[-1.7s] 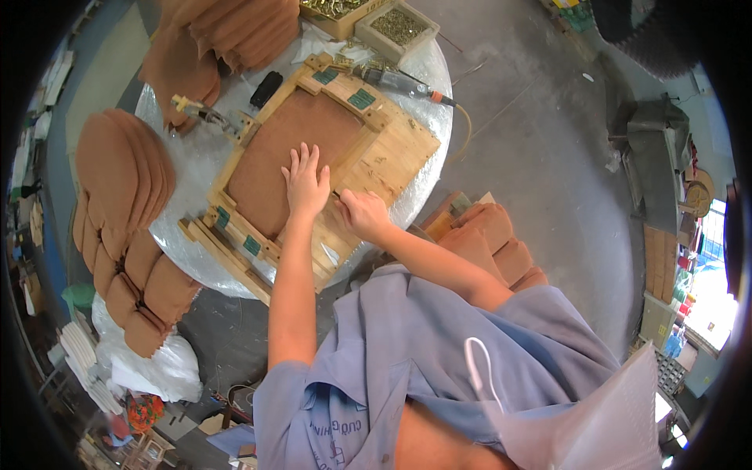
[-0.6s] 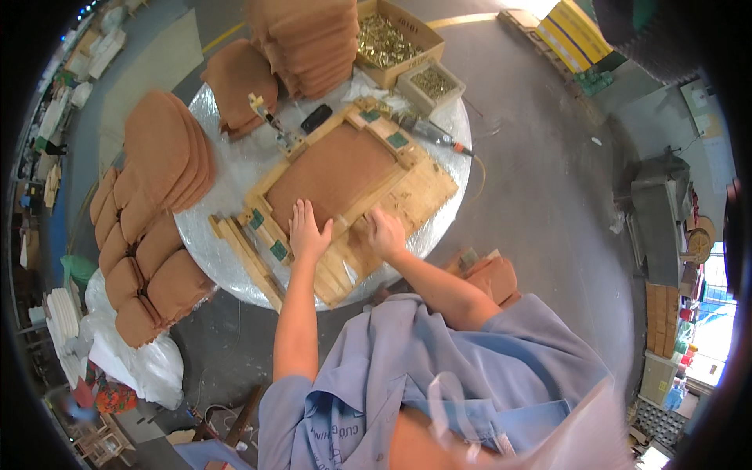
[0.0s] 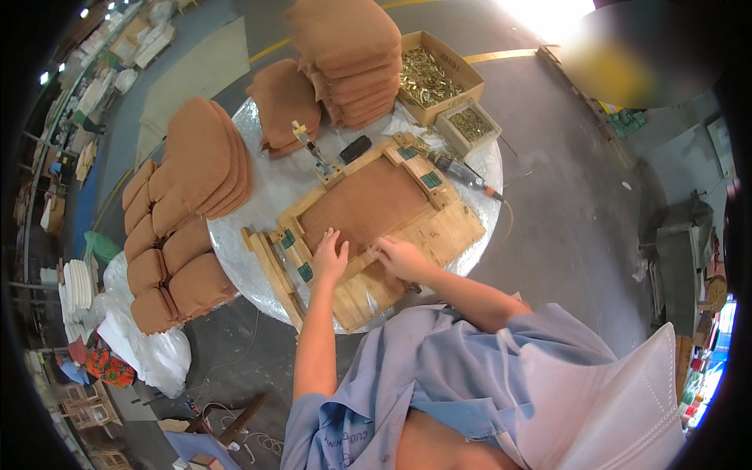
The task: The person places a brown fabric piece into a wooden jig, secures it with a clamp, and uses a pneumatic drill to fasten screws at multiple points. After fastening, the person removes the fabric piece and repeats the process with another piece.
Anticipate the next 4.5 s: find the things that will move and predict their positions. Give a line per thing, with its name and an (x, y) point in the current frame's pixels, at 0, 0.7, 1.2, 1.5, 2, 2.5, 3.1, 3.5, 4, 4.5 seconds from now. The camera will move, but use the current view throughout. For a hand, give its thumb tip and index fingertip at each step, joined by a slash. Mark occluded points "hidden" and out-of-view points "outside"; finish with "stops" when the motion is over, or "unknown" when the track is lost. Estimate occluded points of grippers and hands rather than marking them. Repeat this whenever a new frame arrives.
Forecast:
left hand: (348, 244)/(335, 228) (295, 252)/(290, 267) (295, 241)/(293, 256) (297, 246)/(292, 260) (299, 212)/(284, 205) (311, 211)/(303, 209) (309, 207)/(301, 206) (308, 205)/(298, 199) (299, 283)/(275, 278) (266, 290)/(279, 274)
right hand: (380, 245)/(381, 243) (423, 161)/(431, 165) (425, 149)/(433, 155) (424, 154)/(434, 159) (381, 145)/(385, 136) (370, 161)/(377, 157) (374, 155)/(378, 151) (400, 235)/(398, 219) (433, 279)/(435, 269) (451, 295)/(451, 287)

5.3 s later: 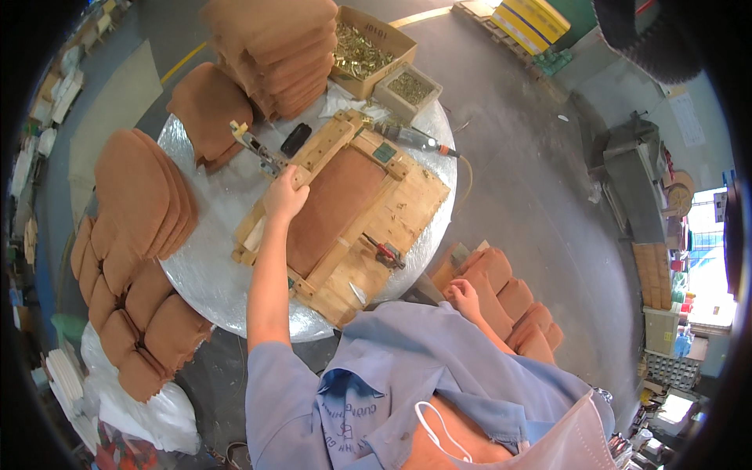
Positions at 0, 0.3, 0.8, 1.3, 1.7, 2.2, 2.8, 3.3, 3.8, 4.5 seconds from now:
large toggle clamp with yellow handle: (257, 148) (257, 148) (257, 148) (265, 147) (284, 145) (285, 146) (278, 151) (270, 161) stops
left hand: (303, 187)/(293, 166) (301, 196)/(280, 179) (275, 268)/(253, 281) (289, 259)/(271, 269) (289, 265)/(271, 273) (292, 266)/(271, 274) (289, 264)/(270, 272) (277, 270)/(265, 279) (274, 278)/(269, 292) (274, 280)/(269, 296)
right hand: (452, 286)/(450, 283) (449, 278)/(448, 275) (397, 188)/(394, 184) (205, 116)/(205, 107) (223, 125)/(230, 116) (228, 137)/(241, 138) (273, 124)/(280, 126) (391, 200)/(411, 203) (380, 210)/(385, 196) (367, 127)/(371, 121)

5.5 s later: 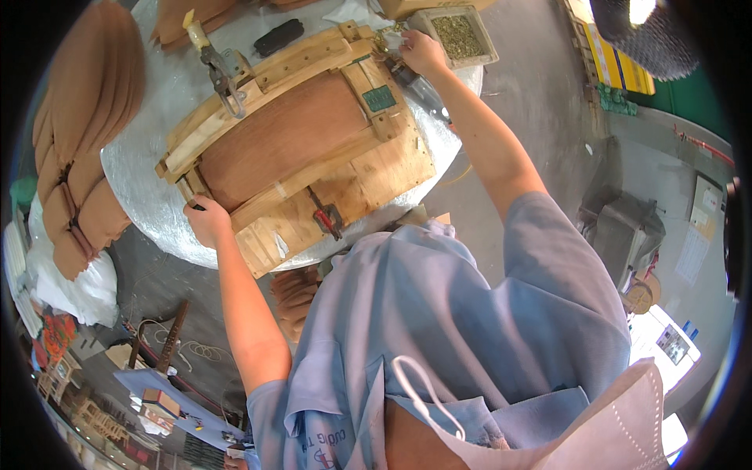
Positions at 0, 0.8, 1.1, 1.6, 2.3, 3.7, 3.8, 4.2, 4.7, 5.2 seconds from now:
small brass bracket: hidden hidden hidden hidden (364, 71) (347, 79) (346, 77) (352, 91) (349, 79) (348, 78)
right hand: (401, 47)/(400, 42) (412, 150)/(420, 148) (415, 134)/(421, 133) (386, 76)/(377, 66) (359, 76)/(364, 81) (350, 110)/(352, 85) (350, 108)/(350, 85) (361, 115)/(357, 93) (356, 106)/(353, 90) (353, 98)/(353, 83)

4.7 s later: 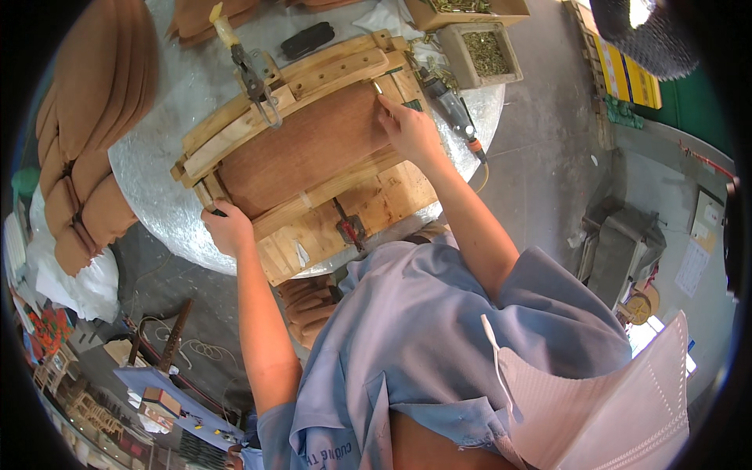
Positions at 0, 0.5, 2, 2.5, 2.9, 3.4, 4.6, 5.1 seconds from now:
pneumatic screwdriver: (452, 112) (452, 112) (452, 112) (452, 112) (452, 112) (452, 112) (452, 168) (509, 188)
left hand: (216, 200)/(206, 210) (217, 200)/(207, 209) (237, 195)/(219, 202) (230, 192)/(218, 202) (224, 192)/(212, 201) (216, 195)/(204, 205) (463, 150)/(457, 154) (492, 160)/(502, 171)
right hand: (384, 118)/(381, 100) (382, 109)/(381, 93) (232, 179)/(233, 171) outside outside (582, 264)/(538, 222) (465, 188)/(473, 157) (506, 213)/(515, 183)

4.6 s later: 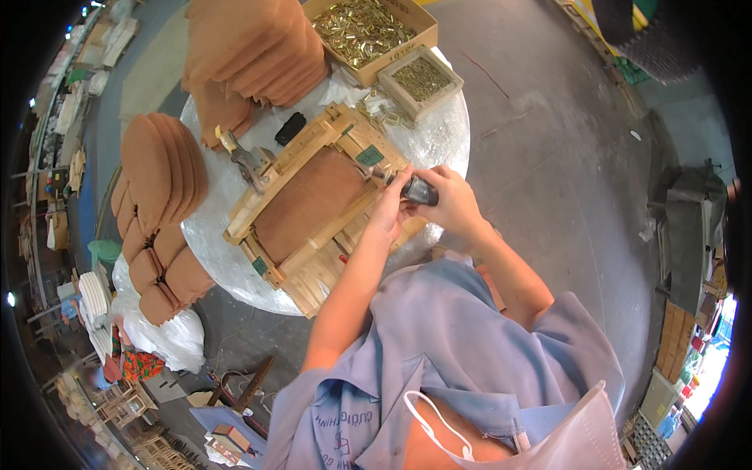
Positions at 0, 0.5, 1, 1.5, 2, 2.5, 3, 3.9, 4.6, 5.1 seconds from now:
pneumatic screwdriver: (421, 190) (477, 189) (470, 195) (459, 196) (472, 214) (447, 204) (461, 203) (447, 194) (464, 199) (468, 170)
left hand: (408, 171)/(416, 176) (428, 168)/(453, 175) (385, 250)/(394, 255) (370, 237)/(385, 239) (350, 217)/(364, 236) (312, 250)/(328, 267) (353, 225)/(369, 232) (332, 240)/(344, 247) (358, 221)/(364, 218) (367, 217)/(371, 215)
right hand: (422, 202)/(419, 173) (457, 210)/(467, 180) (437, 202)/(444, 176) (427, 204)/(434, 178) (439, 223)/(444, 194) (414, 213)/(422, 186) (430, 210)/(437, 181) (412, 205)/(420, 179) (435, 204)/(441, 175) (437, 180)/(441, 149)

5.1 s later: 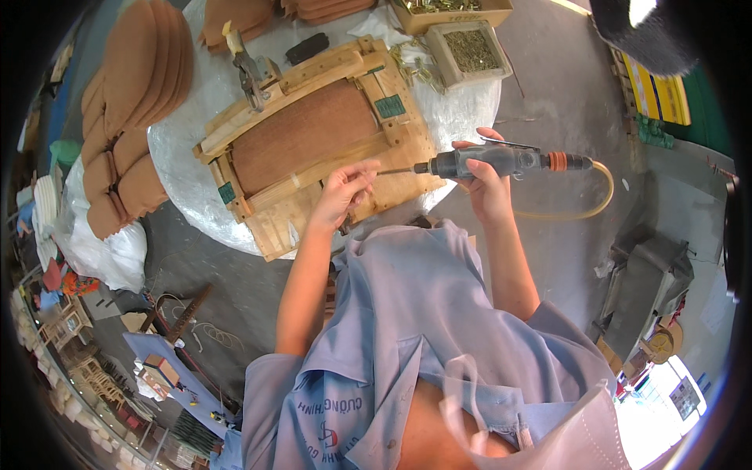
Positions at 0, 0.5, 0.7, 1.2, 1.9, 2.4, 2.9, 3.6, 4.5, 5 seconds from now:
pneumatic screwdriver: (496, 161) (461, 82) (445, 71) (433, 70) (383, 45) (421, 65) (484, 180) (493, 227) (450, 100) (426, 68)
left hand: (368, 169)/(372, 168) (355, 117)/(360, 92) (357, 117)/(361, 91) (360, 115)/(365, 91) (363, 116)/(367, 91) (342, 113)/(341, 97) (350, 160)/(353, 135) (349, 169)/(357, 151) (338, 132)/(352, 141) (328, 124)/(336, 145)
right hand: (470, 161)/(478, 129) (415, 83)/(444, 53) (400, 75)/(424, 45) (391, 78)/(412, 46) (348, 68)/(357, 40) (377, 81)/(391, 47) (431, 181)/(460, 135) (448, 222)/(482, 183) (402, 105)/(423, 70) (384, 79)/(400, 47)

